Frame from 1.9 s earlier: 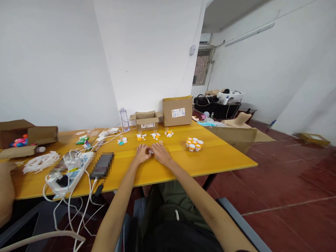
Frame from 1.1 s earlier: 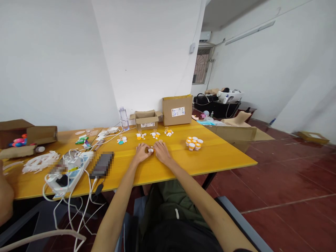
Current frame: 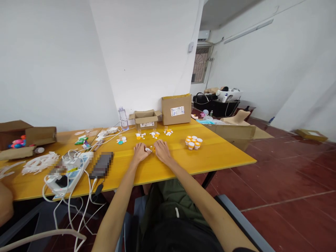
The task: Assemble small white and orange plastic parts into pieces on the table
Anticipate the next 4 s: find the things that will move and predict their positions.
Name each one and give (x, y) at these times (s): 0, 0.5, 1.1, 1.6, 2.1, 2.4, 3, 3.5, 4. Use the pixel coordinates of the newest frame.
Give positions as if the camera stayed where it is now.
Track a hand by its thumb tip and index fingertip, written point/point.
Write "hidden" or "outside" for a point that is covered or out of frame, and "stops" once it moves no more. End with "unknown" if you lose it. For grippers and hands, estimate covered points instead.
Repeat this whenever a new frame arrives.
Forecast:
small white and orange plastic parts: (150, 149) (151, 149) (152, 149) (149, 149) (152, 146) (152, 146) hidden hidden (157, 146)
left hand: (149, 152)/(147, 150) (148, 152)/(148, 150) (149, 151)/(151, 148) (141, 145)/(142, 144) (142, 145)/(143, 145) stops
right hand: (155, 146)/(153, 147) (158, 144)/(156, 144) (157, 141)/(156, 139) (143, 153)/(145, 150) (149, 147)/(149, 147) (152, 146)/(152, 146) (152, 146)/(152, 148) (155, 145)/(155, 148) (152, 145)/(156, 143)

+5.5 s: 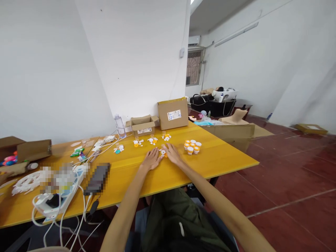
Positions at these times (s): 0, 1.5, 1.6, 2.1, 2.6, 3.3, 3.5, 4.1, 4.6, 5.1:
small white and orange plastic parts: (163, 152) (178, 148) (177, 147) (180, 145) (182, 140) (181, 137) (181, 135) (181, 132) (179, 134) (179, 134)
left hand: (161, 157)/(159, 150) (181, 155)/(183, 152) (181, 155)/(183, 151) (183, 152)/(184, 149) (184, 146)/(185, 142) (183, 135)/(181, 134) (182, 135)/(181, 133) (180, 128)/(180, 127) (174, 127)/(174, 128) (172, 129)/(174, 131)
right hand: (163, 148)/(162, 145) (181, 139)/(177, 140) (182, 139)/(179, 141) (183, 138)/(179, 140) (185, 141)/(183, 140) (185, 146)/(182, 146) (185, 146)/(181, 146) (179, 151)/(176, 147) (175, 153)/(174, 145) (174, 143)/(175, 139)

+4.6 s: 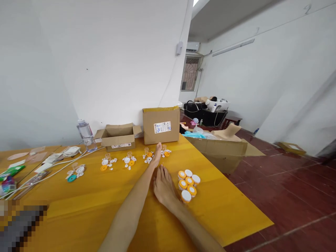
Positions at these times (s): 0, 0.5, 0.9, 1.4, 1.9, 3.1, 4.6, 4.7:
small clear jar with white and orange lid: (186, 197) (186, 197) (186, 197) (186, 197) (186, 197) (174, 204) (114, 200) (114, 200)
left hand: (160, 143)/(161, 142) (158, 145)/(160, 146) (157, 146)/(158, 147) (156, 148)/(159, 149) (152, 173)/(154, 165) (127, 200)/(133, 194) (117, 192)/(124, 187) (117, 192)/(124, 187)
right hand: (157, 181)/(157, 168) (158, 167)/(160, 159) (156, 169)/(161, 162) (157, 165)/(161, 159) (156, 176)/(160, 168) (174, 198)/(171, 189) (118, 196)/(122, 194) (117, 196)/(122, 194)

